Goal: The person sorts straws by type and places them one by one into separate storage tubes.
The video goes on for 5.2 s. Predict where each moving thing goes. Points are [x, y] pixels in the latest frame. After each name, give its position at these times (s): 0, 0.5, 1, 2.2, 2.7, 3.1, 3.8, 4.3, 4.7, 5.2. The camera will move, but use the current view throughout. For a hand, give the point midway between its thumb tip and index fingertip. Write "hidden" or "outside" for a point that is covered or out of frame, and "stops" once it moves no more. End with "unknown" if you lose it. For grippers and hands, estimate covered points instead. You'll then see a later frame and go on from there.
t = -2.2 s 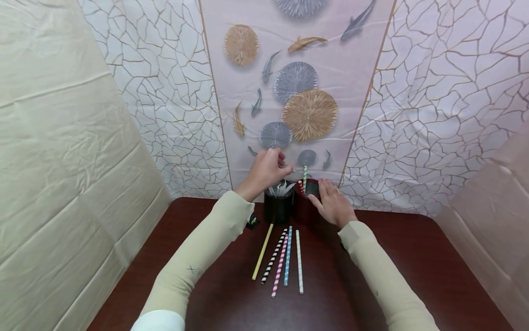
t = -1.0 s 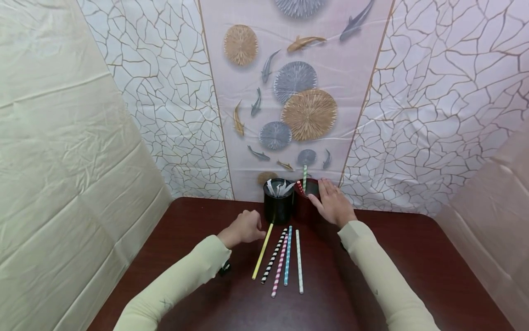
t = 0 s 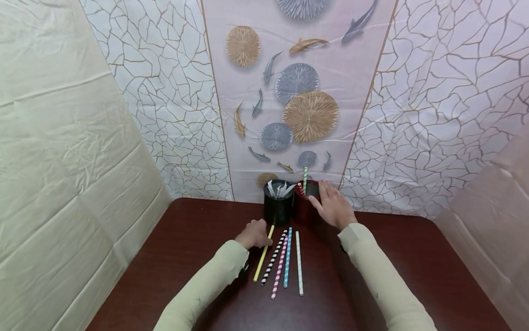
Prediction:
yellow straw: [264, 253] [264, 253] [265, 251] [270, 233] [280, 207] [294, 178] [303, 159] [306, 168] [301, 191] [301, 191]
left hand: [273, 241] [274, 241] [273, 240] [280, 220] [289, 195] [301, 166] [307, 150] [310, 159] [312, 159] [305, 168]

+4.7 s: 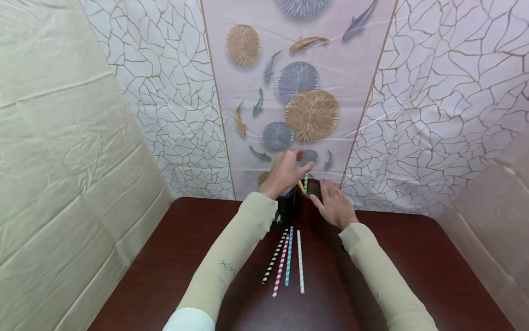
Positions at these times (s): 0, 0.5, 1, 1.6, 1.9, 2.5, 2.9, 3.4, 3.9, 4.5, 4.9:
black and white striped straw: [275, 256] [275, 256] [275, 256] [275, 256] [275, 256] [275, 256] [274, 256] [275, 255] [276, 255] [279, 249] [283, 241]
left hand: [313, 158] [306, 167] [292, 199] [285, 228] [283, 235] [283, 239] [285, 239] [286, 239] [286, 238] [288, 233] [291, 222]

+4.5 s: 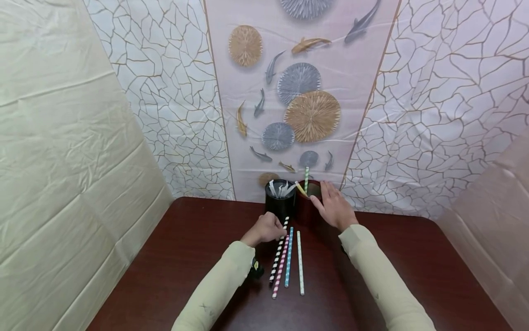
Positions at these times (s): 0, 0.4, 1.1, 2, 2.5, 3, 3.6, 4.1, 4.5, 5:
black and white striped straw: [279, 249] [283, 241] [291, 208] [302, 163] [305, 165] [302, 189] stops
left hand: [288, 234] [291, 223] [297, 189] [305, 150] [307, 154] [315, 155] [308, 164] [292, 201] [286, 236] [287, 249]

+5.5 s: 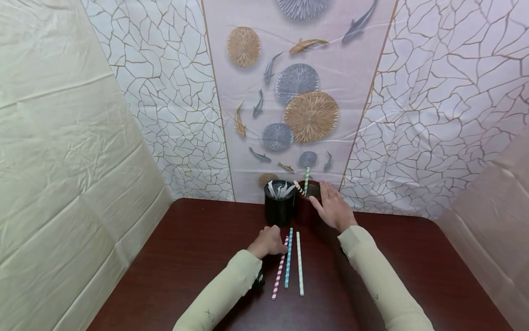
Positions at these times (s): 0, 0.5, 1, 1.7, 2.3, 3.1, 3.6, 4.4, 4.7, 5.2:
pink and white striped straw: [280, 267] [278, 267] [277, 267] [280, 253] [282, 235] [291, 202] [299, 177] [304, 169] [311, 192] [311, 192]
left hand: [288, 248] [290, 240] [290, 238] [289, 224] [285, 202] [294, 169] [301, 148] [303, 153] [308, 156] [307, 162]

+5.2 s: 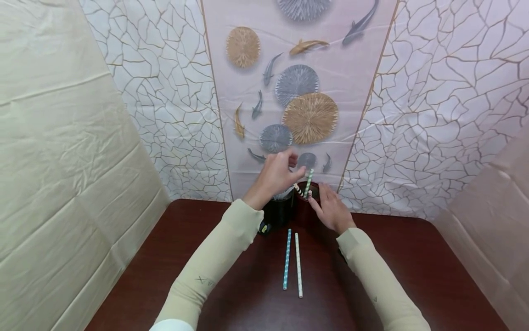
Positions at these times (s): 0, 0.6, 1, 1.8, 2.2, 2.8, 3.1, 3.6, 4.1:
left hand: [307, 163] [299, 196] [294, 217] [291, 236] [293, 236] [294, 235] [294, 234] [292, 235] [290, 239]

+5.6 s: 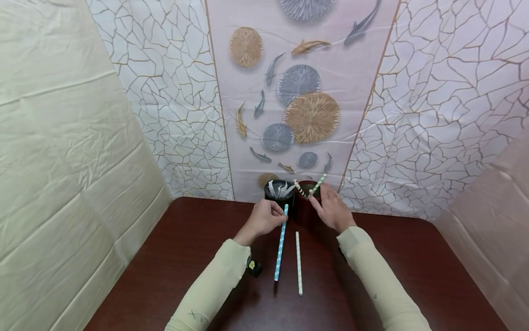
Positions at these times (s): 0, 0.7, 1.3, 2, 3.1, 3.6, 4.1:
blue and white striped straw: [281, 243] [283, 211] [294, 176] [300, 152] [306, 182] hidden hidden
left hand: [290, 216] [293, 186] [302, 153] [302, 139] [310, 163] [310, 166] [304, 186]

